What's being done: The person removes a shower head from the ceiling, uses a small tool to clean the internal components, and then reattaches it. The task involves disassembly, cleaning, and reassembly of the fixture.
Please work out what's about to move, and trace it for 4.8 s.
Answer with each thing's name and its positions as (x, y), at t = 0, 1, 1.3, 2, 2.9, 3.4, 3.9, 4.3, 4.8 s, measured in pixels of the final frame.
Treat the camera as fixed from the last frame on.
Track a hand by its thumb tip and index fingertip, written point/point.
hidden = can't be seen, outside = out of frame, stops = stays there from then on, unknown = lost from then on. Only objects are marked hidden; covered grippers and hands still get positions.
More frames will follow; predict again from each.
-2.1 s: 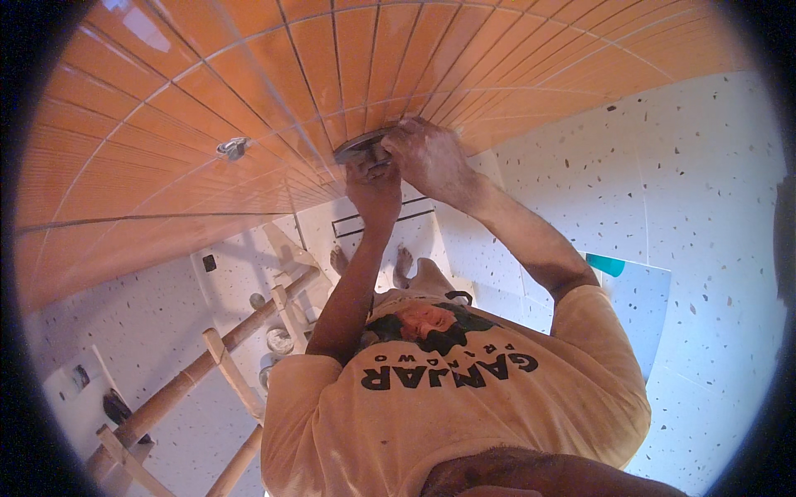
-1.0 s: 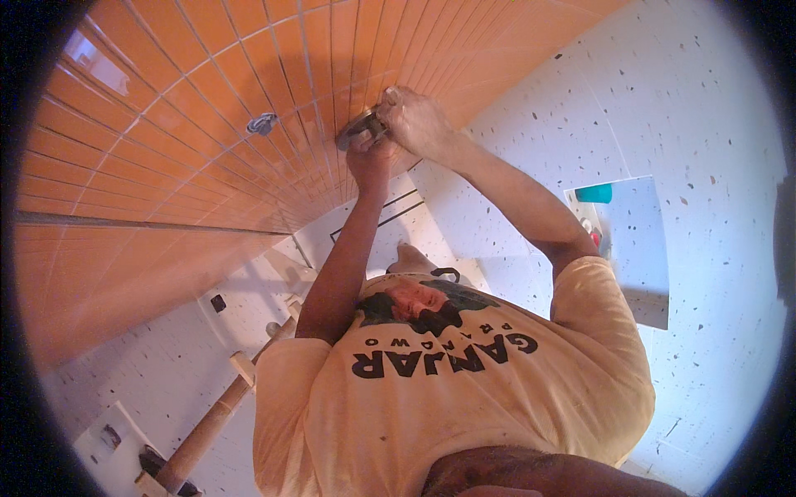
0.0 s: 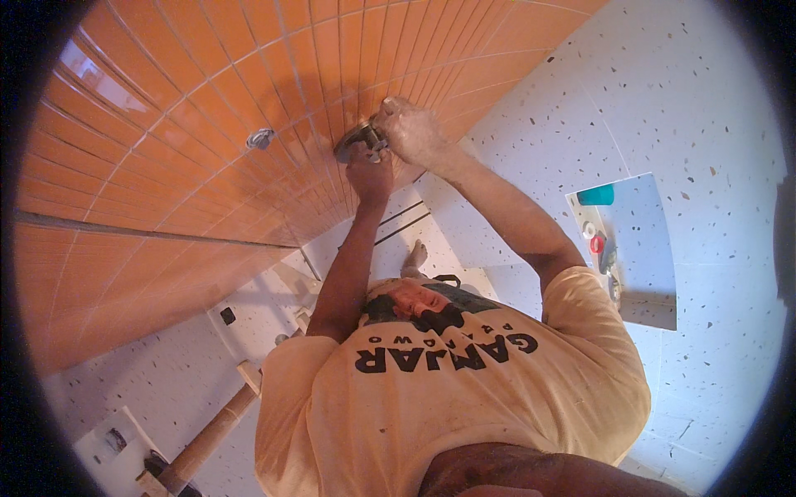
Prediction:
left hand: (384, 152)/(364, 143) (382, 140)/(379, 141) (380, 139)/(380, 135) (380, 137)/(378, 133) (391, 141)/(382, 140) (398, 142)/(388, 143) (398, 139)/(384, 141) (399, 141)/(382, 139) (404, 139)/(387, 132)
right hand: (384, 132)/(383, 126) (379, 141)/(381, 132) (372, 150)/(378, 142) (362, 155)/(366, 149) (349, 148)/(358, 139) (352, 151)/(362, 142) (351, 156)/(363, 147) (355, 153)/(366, 147) (357, 159)/(363, 155)

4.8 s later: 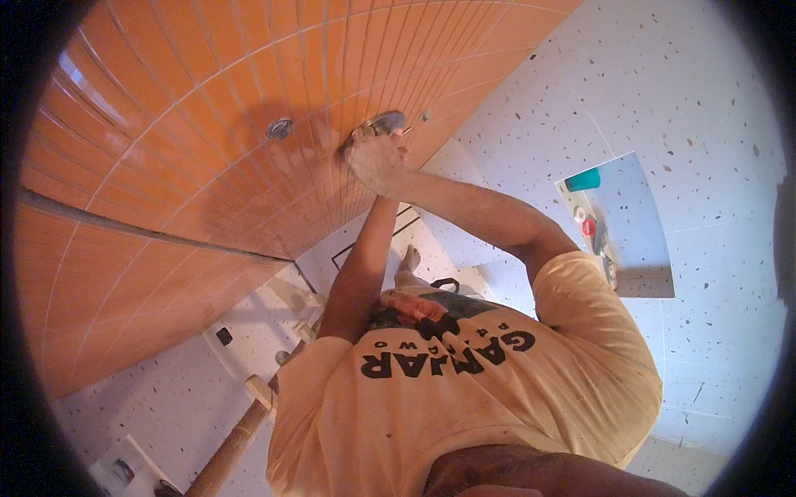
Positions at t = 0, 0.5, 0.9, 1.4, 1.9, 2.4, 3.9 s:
left hand: (404, 136)/(386, 132) (413, 140)/(392, 133) (413, 139)/(391, 130) (376, 146)/(399, 130) (375, 150)/(395, 135) (377, 141)/(387, 132) (381, 136)/(387, 137)
right hand: (359, 158)/(364, 154) (362, 163)/(364, 156) (365, 156)/(370, 148) (373, 160)/(375, 148) (376, 157)/(372, 150) (382, 138)/(380, 131) (393, 127)/(390, 126)

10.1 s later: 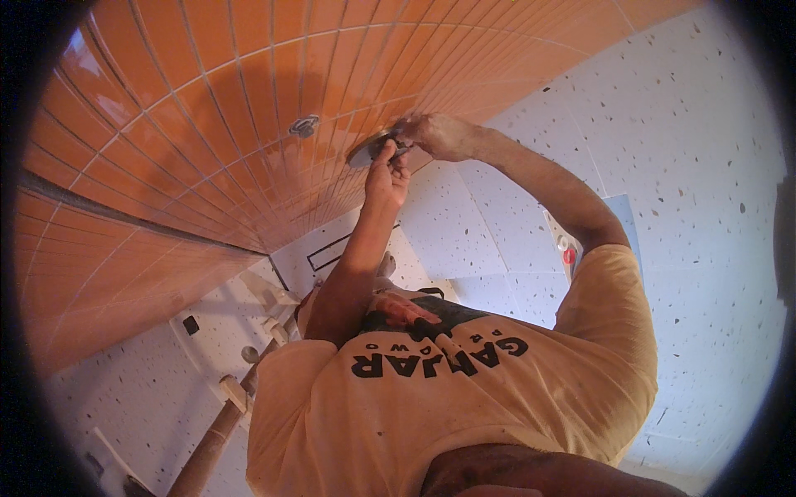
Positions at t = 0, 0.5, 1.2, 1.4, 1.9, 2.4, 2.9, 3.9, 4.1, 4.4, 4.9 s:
right hand: (418, 145)/(404, 141) (415, 142)/(402, 138) (404, 142)/(405, 140) (399, 136)/(406, 142) (405, 133)/(408, 135) (404, 132)/(408, 135) (417, 140)/(404, 128) (406, 136)/(412, 135) (417, 137)/(406, 129) (421, 142)/(406, 134) (403, 136)/(407, 135)

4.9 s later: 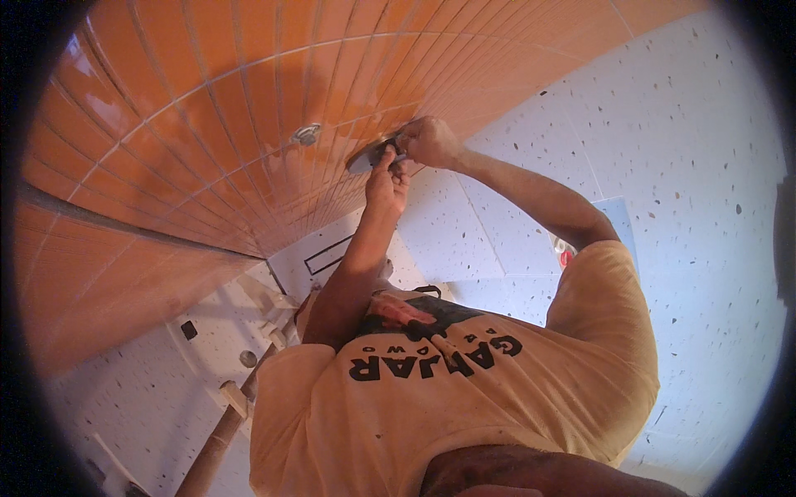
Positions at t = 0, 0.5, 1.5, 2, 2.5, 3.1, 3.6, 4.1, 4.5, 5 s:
small hex key: hidden hidden hidden hidden hidden hidden hidden (401, 132) (416, 142) (433, 152)
left hand: (389, 148)/(391, 149) (388, 146)/(390, 147) (388, 147)/(390, 148) (387, 147)/(388, 148) (388, 147)/(389, 150) (386, 145)/(389, 148) (385, 146)/(388, 149) (385, 146)/(389, 148) (386, 147)/(390, 149) (384, 164)/(394, 159)
right hand: (400, 141)/(404, 140) (414, 147)/(400, 135) (410, 149)/(398, 143) (411, 148)/(402, 143) (400, 141)/(403, 141) (414, 147)/(397, 139) (409, 153)/(403, 143) (406, 140)/(407, 138) (426, 143)/(424, 138) (448, 149)/(443, 148)

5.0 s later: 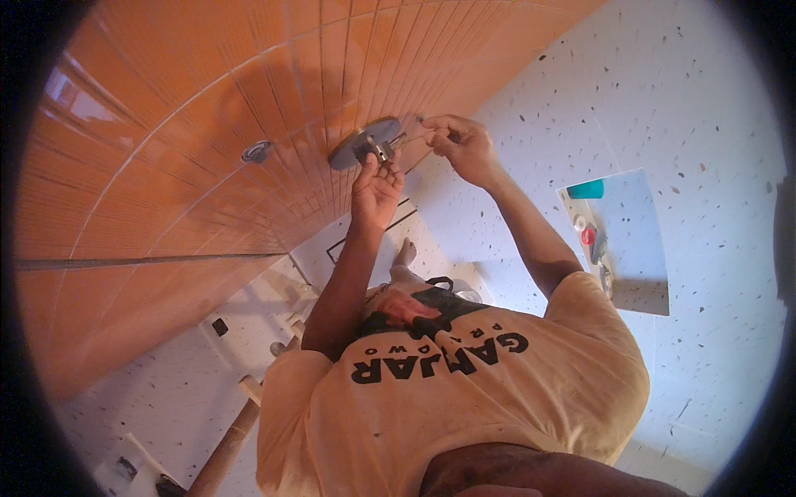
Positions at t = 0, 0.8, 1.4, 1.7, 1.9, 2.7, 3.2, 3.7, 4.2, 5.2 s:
round metal shower knob: (379, 154) (380, 160) (390, 172) (394, 175) (393, 176) (392, 176) (405, 192) (401, 208) (461, 232) (541, 277)
small hex key: (415, 138) (427, 168) (425, 179) (428, 180) (431, 183) (425, 169) (441, 188) (455, 204) (466, 219) (527, 299)
left hand: (369, 156)/(380, 149) (392, 178)/(376, 141) (403, 193)/(382, 151) (407, 197)/(385, 154) (404, 196)/(382, 153) (401, 196)/(384, 157) (402, 209)/(416, 176) (402, 217)/(417, 189) (454, 247)/(471, 220) (539, 267)/(546, 277)
right hand: (430, 133)/(427, 132) (442, 171)/(441, 163) (445, 181)/(441, 177) (445, 181)/(442, 179) (442, 181)/(439, 179) (433, 172)/(424, 168) (411, 170)/(399, 169) (396, 183)/(388, 185) (470, 221)/(465, 220) (527, 302)/(524, 305)

